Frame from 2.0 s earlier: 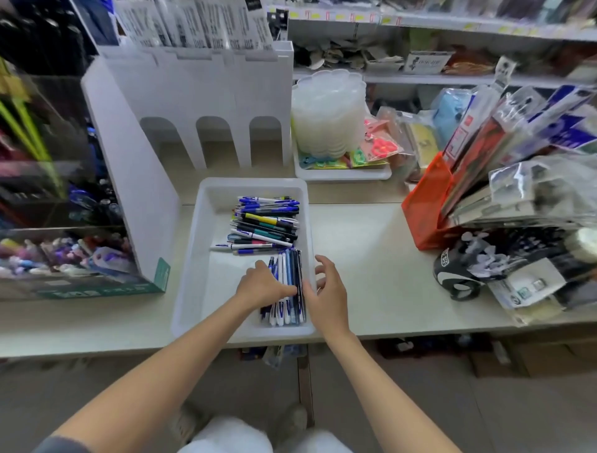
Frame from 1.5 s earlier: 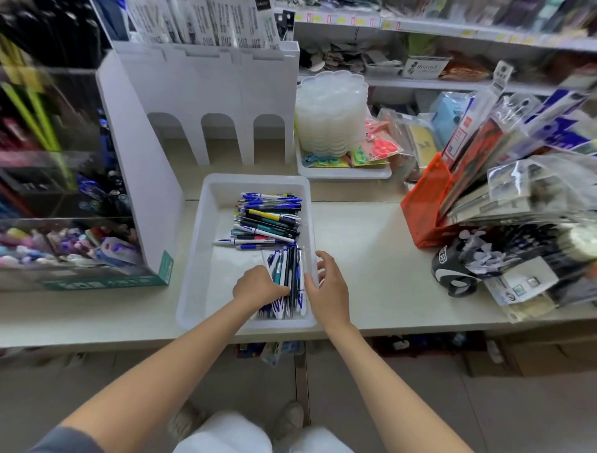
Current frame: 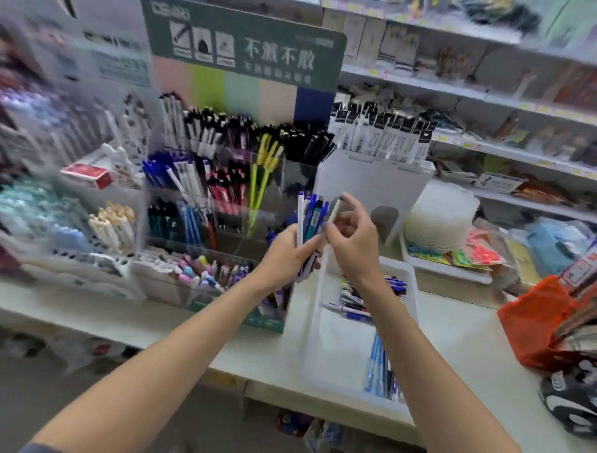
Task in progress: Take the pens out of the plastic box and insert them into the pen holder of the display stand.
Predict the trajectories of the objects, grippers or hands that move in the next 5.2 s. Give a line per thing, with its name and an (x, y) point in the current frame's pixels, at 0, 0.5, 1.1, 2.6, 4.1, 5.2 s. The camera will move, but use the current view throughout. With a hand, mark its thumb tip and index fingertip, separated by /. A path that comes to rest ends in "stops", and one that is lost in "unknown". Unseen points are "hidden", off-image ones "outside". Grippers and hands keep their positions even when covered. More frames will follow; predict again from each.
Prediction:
bunch of white, blue and teal pens: (308, 234) (163, 190) (155, 185) (155, 176) (141, 174) (245, 198)
white pen with blue tip: (323, 232) (205, 141) (177, 189) hidden hidden hidden
teal pen: (313, 222) (168, 182) (161, 179) (173, 163) hidden hidden
blue and black pen: hidden hidden hidden hidden (187, 156) (285, 208)
translucent blue pen: hidden hidden hidden hidden (145, 160) (253, 193)
left hand: (321, 234)/(317, 239) (174, 194)/(175, 200) (166, 189)/(172, 197) (166, 176)/(174, 182) (150, 168)/(160, 181) (250, 201)/(261, 207)
right hand: (327, 223)/(339, 194) (212, 134)/(226, 107) (173, 170)/(185, 150) (172, 157)/(188, 131) (206, 148)/(220, 131) (298, 192)/(301, 179)

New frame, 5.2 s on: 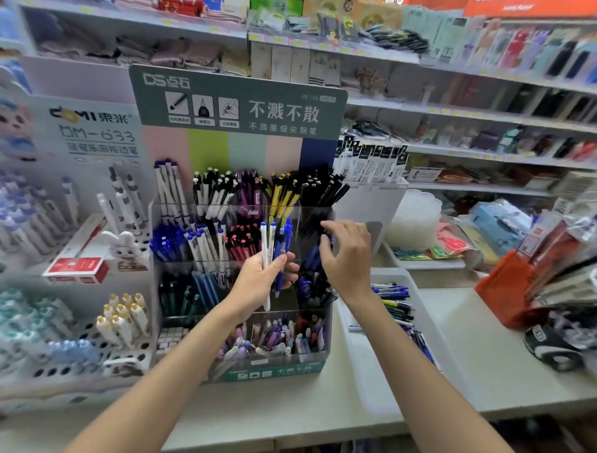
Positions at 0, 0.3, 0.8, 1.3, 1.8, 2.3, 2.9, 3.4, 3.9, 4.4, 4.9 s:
bunch of white, blue and teal pens: (274, 254) (263, 256) (142, 254) (135, 257) (147, 248) (148, 244) (245, 244) (254, 248) hidden hidden hidden
translucent blue pen: (285, 248) (278, 247) (189, 224) (178, 242) hidden hidden hidden hidden hidden hidden hidden
blue and black pen: hidden hidden hidden hidden (226, 226) (209, 225) (325, 231) hidden hidden hidden hidden
white pen with blue tip: hidden hidden hidden hidden (147, 239) (146, 234) (250, 235) (261, 240) (211, 217) (206, 242) (204, 258)
white pen with blue tip: hidden hidden hidden hidden (143, 246) (142, 244) (241, 244) (246, 251) (170, 251) (167, 261) (175, 261)
left hand: (282, 256)/(293, 259) (274, 255)/(284, 253) (155, 264)/(166, 275) (150, 258)/(160, 260) (157, 245)/(175, 246) (157, 250)/(171, 256) (251, 247)/(264, 249) (256, 254)/(269, 260) (172, 258)/(186, 271) (176, 262)/(176, 248) (183, 261)/(180, 253)
right hand: (325, 237)/(324, 223) (288, 233)/(290, 210) (206, 213)/(209, 191) (184, 236)/(184, 217) (240, 205)/(243, 191) (225, 206)/(231, 194) (341, 216)/(346, 206) (296, 235)/(300, 213) (225, 199)/(235, 180) (221, 214)/(227, 200) (216, 232)/(217, 214)

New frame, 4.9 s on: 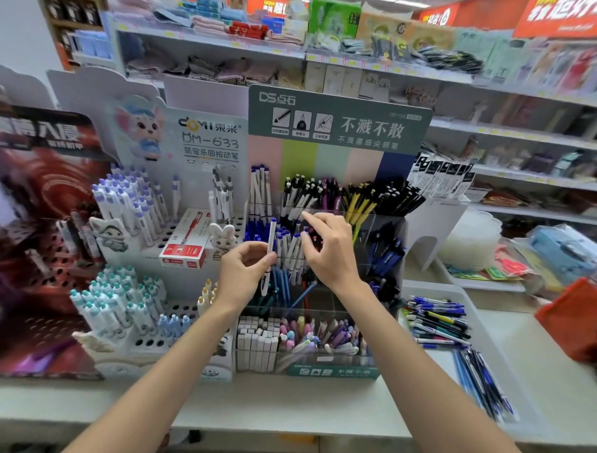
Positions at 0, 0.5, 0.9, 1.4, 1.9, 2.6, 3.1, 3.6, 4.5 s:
bunch of blue, black and white pens: (483, 383) (483, 383) (483, 383) (483, 383) (483, 383) (482, 382) (470, 369) (471, 374) (428, 284)
white pen with blue tip: (269, 254) (314, 222) (301, 235) (305, 257) hidden hidden hidden hidden hidden
left hand: (275, 254)/(272, 248) (282, 252)/(278, 243) (272, 258)/(268, 250) (295, 266)/(291, 261) (443, 337)/(437, 332) (501, 390)/(448, 363) (467, 392)/(454, 382) (458, 390)/(454, 380) (434, 282)/(433, 277)
right hand: (304, 232)/(304, 216) (332, 197)/(340, 185) (305, 217)/(311, 201) (333, 250)/(331, 236) (516, 358)/(511, 353) (520, 389)/(511, 375) (522, 390)/(512, 379) (518, 386)/(505, 363) (442, 263)/(449, 245)

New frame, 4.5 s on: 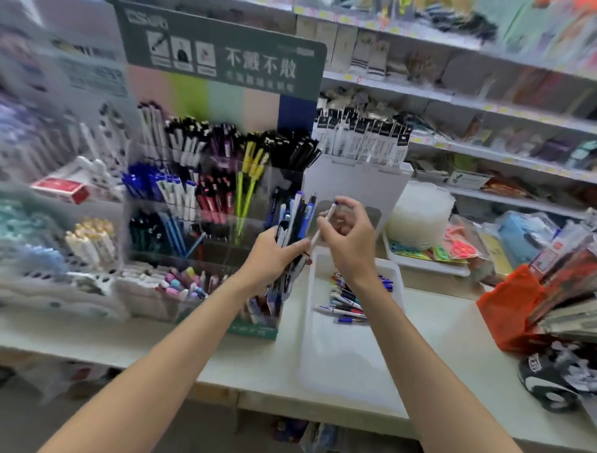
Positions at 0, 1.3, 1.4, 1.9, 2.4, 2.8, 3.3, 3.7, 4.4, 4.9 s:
bunch of blue, black and white pens: (289, 238) (194, 203) (214, 206) (234, 217) (222, 212) (237, 215) (223, 215) (223, 211) (139, 197) (121, 199)
blue and black pen: (306, 220) (218, 190) (239, 191) (286, 195) (276, 214) hidden hidden hidden hidden hidden
blue and black pen: hidden hidden hidden (251, 199) (243, 197) (261, 202) (284, 188) (268, 209) hidden hidden
white pen with blue tip: hidden hidden hidden hidden hidden (248, 216) (237, 214) (238, 212) (197, 157) (184, 193)
light blue pen: hidden hidden hidden hidden hidden hidden hidden hidden (148, 185) (129, 187)
white pen with blue tip: hidden (199, 187) (220, 191) (240, 202) (227, 196) (245, 199) (230, 199) (230, 194) (146, 185) (128, 184)
left hand: (310, 239)/(308, 234) (215, 203)/(214, 208) (233, 206)/(230, 213) (248, 211)/(249, 209) (238, 208)/(242, 210) (255, 213)/(259, 212) (245, 215)/(246, 214) (245, 215)/(246, 213) (160, 197)/(172, 199) (142, 196)/(156, 199)
right hand: (321, 221)/(333, 202) (222, 180)/(234, 158) (242, 184)/(257, 161) (294, 186)/(303, 166) (287, 205)/(290, 194) (286, 194)/(299, 171) (293, 175)/(308, 168) (280, 195)/(286, 183) (224, 129)/(225, 125) (194, 167)/(193, 164)

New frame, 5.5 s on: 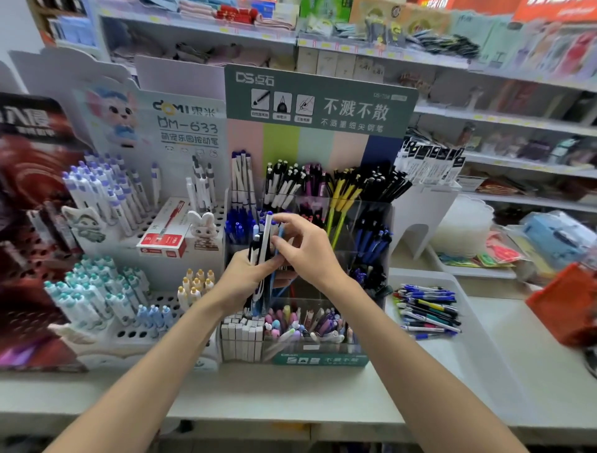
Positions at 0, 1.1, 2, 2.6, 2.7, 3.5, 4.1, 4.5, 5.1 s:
bunch of blue, black and white pens: (260, 260) (239, 282) (245, 255) (248, 256) (248, 253) (237, 260) (235, 262) (232, 265) (241, 263)
light blue pen: (277, 243) (276, 278) (281, 279) hidden hidden hidden hidden hidden hidden
white pen with blue tip: (264, 245) (250, 262) (299, 207) (286, 231) (287, 230) (287, 226) (287, 226) (285, 228) (285, 237)
light blue pen: hidden hidden (242, 242) (244, 244) (245, 244) (233, 249) (231, 252) (227, 255) (238, 253)
left hand: (282, 255)/(291, 252) (254, 267)/(259, 276) (262, 239)/(270, 234) (264, 241)/(273, 234) (265, 240)/(274, 234) (252, 243)/(262, 238) (250, 246)/(260, 242) (247, 249)/(257, 244) (259, 247)/(267, 242)
right hand: (274, 237)/(272, 215) (277, 270)/(279, 265) (308, 188)/(318, 174) (292, 208)/(293, 205) (290, 206)/(295, 204) (295, 223)/(295, 211) (293, 220)/(291, 208) (291, 209)/(284, 194) (296, 224)/(287, 213)

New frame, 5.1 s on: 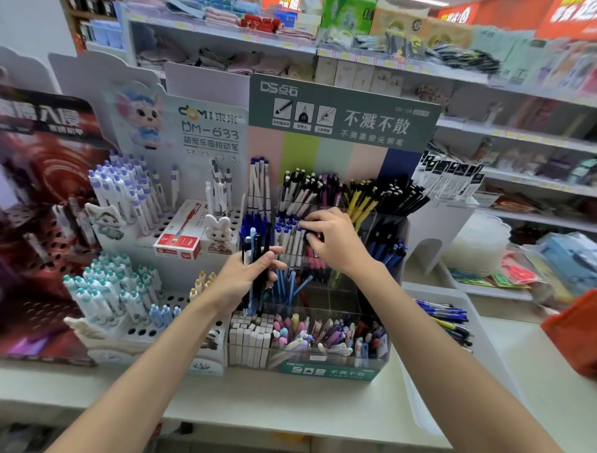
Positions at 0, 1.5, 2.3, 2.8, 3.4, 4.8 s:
bunch of blue, black and white pens: (254, 269) (360, 221) (380, 222) (369, 221) (363, 228) hidden
light blue pen: (252, 259) (370, 214) (396, 214) (385, 211) (377, 229) (280, 284)
black and white pen: hidden (357, 208) (374, 211) (364, 212) (357, 217) (287, 232)
left hand: (272, 254)/(281, 250) (369, 212)/(373, 214) (395, 207)/(405, 206) (382, 208)/(393, 205) (380, 218)/(385, 230) (292, 244)/(285, 236)
right hand: (310, 233)/(301, 221) (467, 145)/(479, 133) (402, 187)/(402, 173) (461, 151)/(464, 143) (375, 196)/(372, 179) (290, 231)/(293, 207)

